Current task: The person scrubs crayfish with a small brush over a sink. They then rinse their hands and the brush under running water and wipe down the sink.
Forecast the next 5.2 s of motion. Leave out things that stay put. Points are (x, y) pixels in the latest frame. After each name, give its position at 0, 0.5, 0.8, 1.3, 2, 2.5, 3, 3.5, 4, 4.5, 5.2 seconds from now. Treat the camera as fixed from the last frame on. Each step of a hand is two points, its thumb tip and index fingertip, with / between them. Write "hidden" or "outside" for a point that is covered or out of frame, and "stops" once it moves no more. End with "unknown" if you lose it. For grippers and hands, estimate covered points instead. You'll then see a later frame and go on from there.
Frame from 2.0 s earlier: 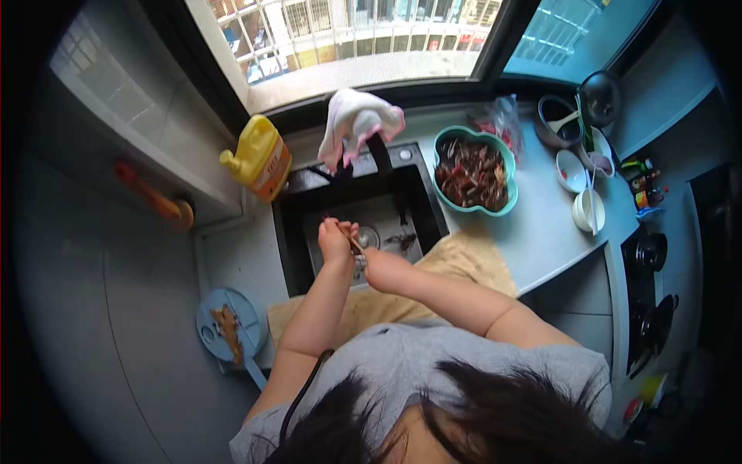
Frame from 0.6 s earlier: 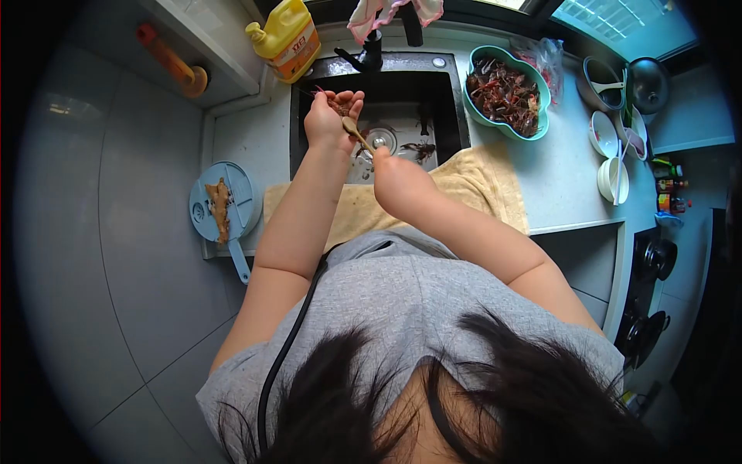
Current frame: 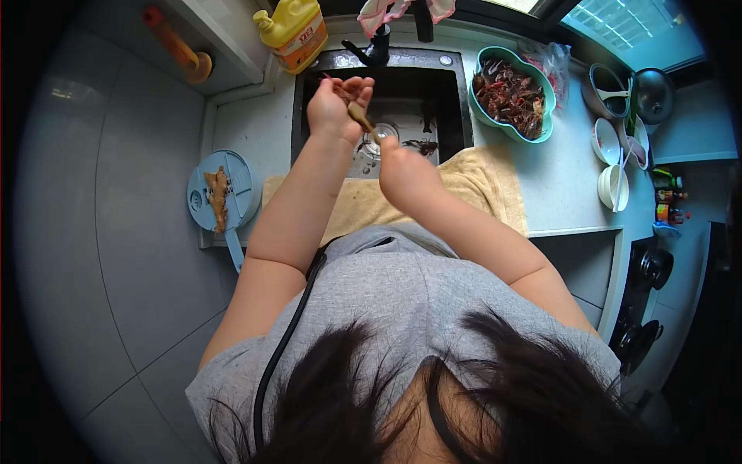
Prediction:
toothbrush with blue and tan handle: (378, 139) (385, 129) (404, 110) (403, 140) (379, 136) (400, 150) (397, 158) (392, 149) (398, 148) stops
dark red crayfish: (345, 95) (346, 97) (340, 97) (340, 104) (347, 78) (381, 80) (389, 91) (393, 88) (397, 84) (401, 81) (393, 71)
left hand: (326, 80)/(340, 82) (322, 79)/(335, 79) (313, 74)/(328, 76) (300, 71)/(320, 73) (330, 62)/(345, 65) (385, 83)/(379, 83) (392, 95)/(384, 97) (379, 77)/(372, 84) (394, 80)/(390, 90) (402, 88)/(395, 92) (394, 75)/(389, 82)
right hand: (392, 157)/(393, 151) (395, 151)/(400, 146) (403, 120)/(400, 114) (409, 140)/(379, 113) (374, 140)/(363, 110) (386, 130)/(373, 116) (385, 135)/(388, 141) (386, 130)/(392, 139) (389, 128)/(397, 136) (390, 128)/(394, 136) (390, 125)/(388, 122)

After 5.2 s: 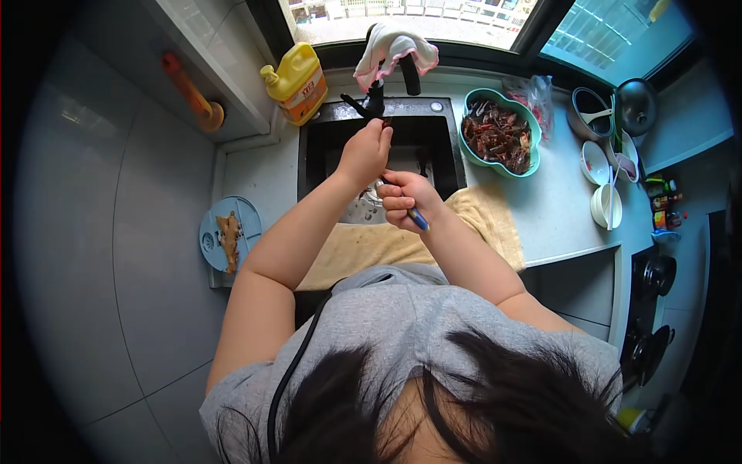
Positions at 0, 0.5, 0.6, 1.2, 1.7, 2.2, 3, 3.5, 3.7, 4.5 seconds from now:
toothbrush with blue and tan handle: (397, 195) (397, 196) (396, 197) (377, 184) (377, 180) (377, 185) (376, 183) (374, 177) (372, 183) (363, 191)
dark red crayfish: (386, 124) (371, 130) (367, 131) (350, 138) (352, 135) (341, 138) (329, 138) (340, 143) (332, 138) (330, 141)
left hand: (387, 129)/(383, 134) (388, 131)/(384, 135) (383, 124)/(381, 132) (338, 120)/(348, 124) (337, 118)/(357, 122) (324, 120)/(346, 119) (305, 117)/(323, 115) (325, 128)/(334, 124) (315, 123)/(325, 116) (309, 119)/(314, 122)
right hand: (385, 174)/(384, 171) (384, 178)/(388, 182) (384, 174)/(389, 181) (379, 201)/(371, 166) (381, 199)/(369, 160) (380, 205)/(369, 168) (376, 196)/(366, 162) (373, 190)/(361, 158) (372, 198)/(361, 168) (363, 203)/(368, 202)

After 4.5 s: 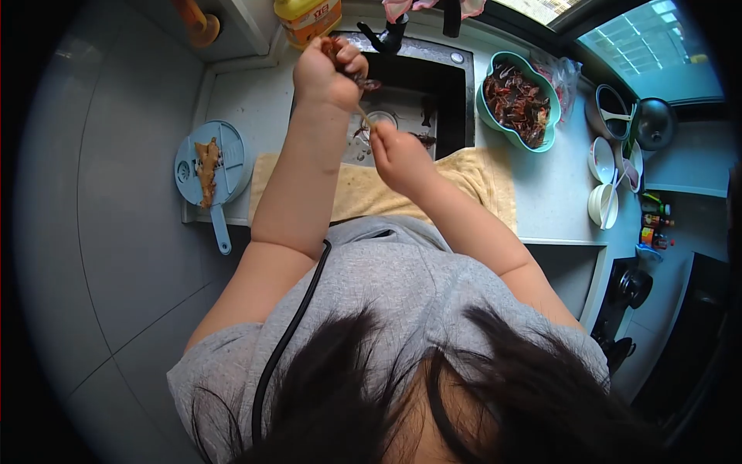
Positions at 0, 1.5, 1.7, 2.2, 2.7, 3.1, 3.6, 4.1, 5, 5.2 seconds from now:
toothbrush with blue and tan handle: (373, 129) (384, 109) (411, 132) (451, 130) (460, 132) (466, 134) (465, 132) (421, 121) (407, 117) (409, 113)
dark red crayfish: (345, 65) (331, 63) (330, 68) (351, 75) (352, 78) (357, 81) (358, 82) (364, 87) (373, 87) (370, 86)
left hand: (324, 37)/(331, 40) (304, 40)/(321, 41) (306, 37)/(318, 40) (329, 40)/(343, 45) (334, 43)/(344, 50) (336, 46)/(346, 51) (336, 47)/(348, 52) (352, 46)/(359, 52) (368, 65)/(370, 66) (367, 61)/(368, 64)
right hand: (371, 143)/(377, 143) (378, 107)/(382, 125) (422, 89)/(412, 126) (492, 88)/(463, 134) (472, 114)/(473, 156) (478, 131)/(483, 160) (477, 127)/(482, 157) (413, 118)/(422, 130) (397, 111)/(403, 122) (399, 112)/(407, 122)

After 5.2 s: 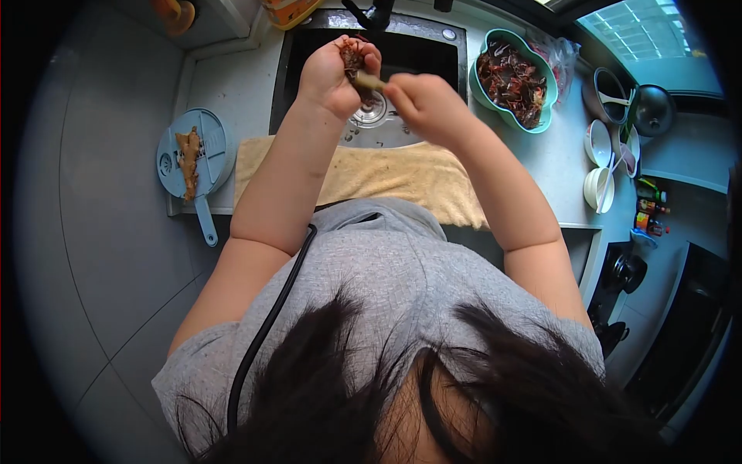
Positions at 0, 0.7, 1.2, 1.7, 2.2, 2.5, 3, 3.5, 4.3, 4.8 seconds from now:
toothbrush with blue and tan handle: (397, 93) (378, 91) (374, 93) (374, 100) (372, 102) (371, 106) (377, 100) (396, 97) (388, 80) (384, 106)
dark red crayfish: (354, 65) (338, 61) (336, 63) (327, 62) (331, 62) (331, 61) (344, 48) (353, 53) (359, 68) (333, 60)
left hand: (350, 38)/(351, 41) (322, 42)/(329, 41) (320, 43)/(325, 40) (310, 41)/(318, 39) (317, 38)/(321, 37) (318, 39)/(320, 35) (322, 12)/(330, 13) (339, 19)/(346, 23) (344, 43)/(352, 46) (313, 37)/(325, 35)
right hand: (385, 93)/(394, 102) (371, 86)/(380, 102) (367, 88)/(371, 105) (366, 92)/(373, 110) (369, 97)/(375, 115) (367, 102)/(374, 120) (373, 93)/(379, 109) (389, 91)/(398, 101) (378, 81)/(385, 92) (376, 103)/(384, 116)

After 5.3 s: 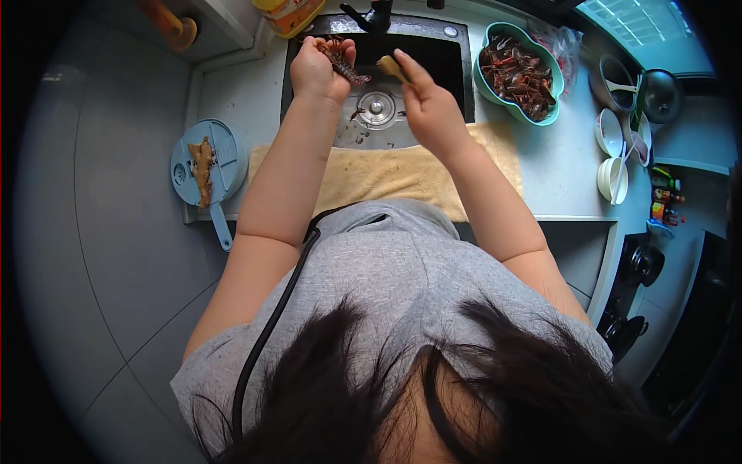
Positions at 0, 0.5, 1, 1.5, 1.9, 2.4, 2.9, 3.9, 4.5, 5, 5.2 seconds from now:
toothbrush with blue and tan handle: (415, 93) (387, 100) (395, 97) (443, 102) (432, 78) (448, 75) (451, 67) (438, 151) stops
dark red crayfish: (342, 64) (347, 60) (354, 60) (382, 56) (402, 53) (427, 52) (398, 54) (404, 81) (474, 47) hidden hidden
left hand: (313, 37)/(326, 38) (319, 37)/(331, 44) (333, 39)/(343, 42) (363, 9)/(356, 7) (364, 10)/(355, 10) (431, 22)/(438, 29) (384, 22)/(394, 24) (402, 57)/(408, 67) (480, 41)/(479, 41) (413, 76)/(405, 77) (430, 88)/(418, 85)
right hand: (402, 87)/(397, 63) (384, 102)/(365, 70) (394, 105)/(380, 74) (442, 69)/(431, 63) (432, 44)/(419, 37) (440, 40)/(429, 36) (442, 52)/(440, 45) (426, 142)/(425, 143) stops

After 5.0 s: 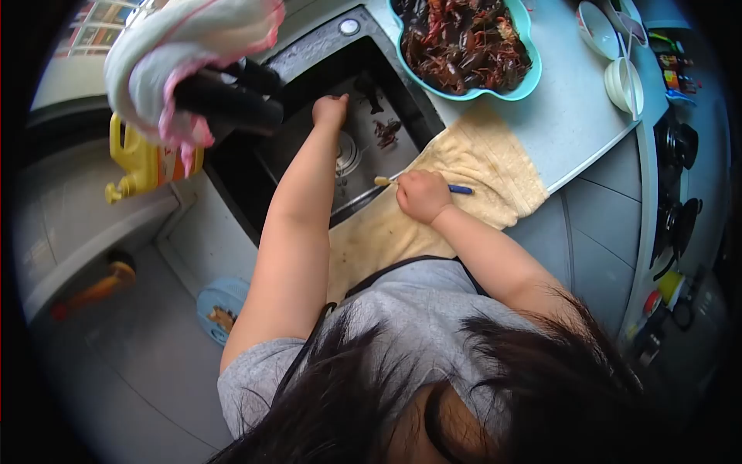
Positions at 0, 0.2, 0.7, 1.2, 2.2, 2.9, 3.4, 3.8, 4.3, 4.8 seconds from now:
toothbrush with blue and tan handle: (422, 186) (425, 185) (425, 185) (424, 185) (334, 277) (337, 282) (342, 257) (343, 247) (345, 242) (357, 257)
dark red crayfish: (369, 93) (369, 93) (348, 96) (334, 128) (264, 292) (299, 310) (305, 281) (311, 272) (332, 281) (315, 257)
left hand: (345, 98)/(339, 103) (374, 93)/(359, 95) (352, 101)/(347, 99) (338, 123)/(327, 123) (208, 274)/(225, 241) (232, 291)/(249, 258) (240, 262)/(262, 242) (246, 251)/(266, 233) (271, 250)/(299, 237) (254, 246)/(278, 221)
right hand: (402, 187)/(406, 187) (402, 189)/(406, 187) (403, 190)/(408, 187) (402, 188)/(407, 188) (337, 285)/(307, 266) (346, 296)/(354, 286) (350, 270)/(354, 263) (347, 260)/(347, 250) (348, 260)/(351, 239) (367, 269)/(376, 259)

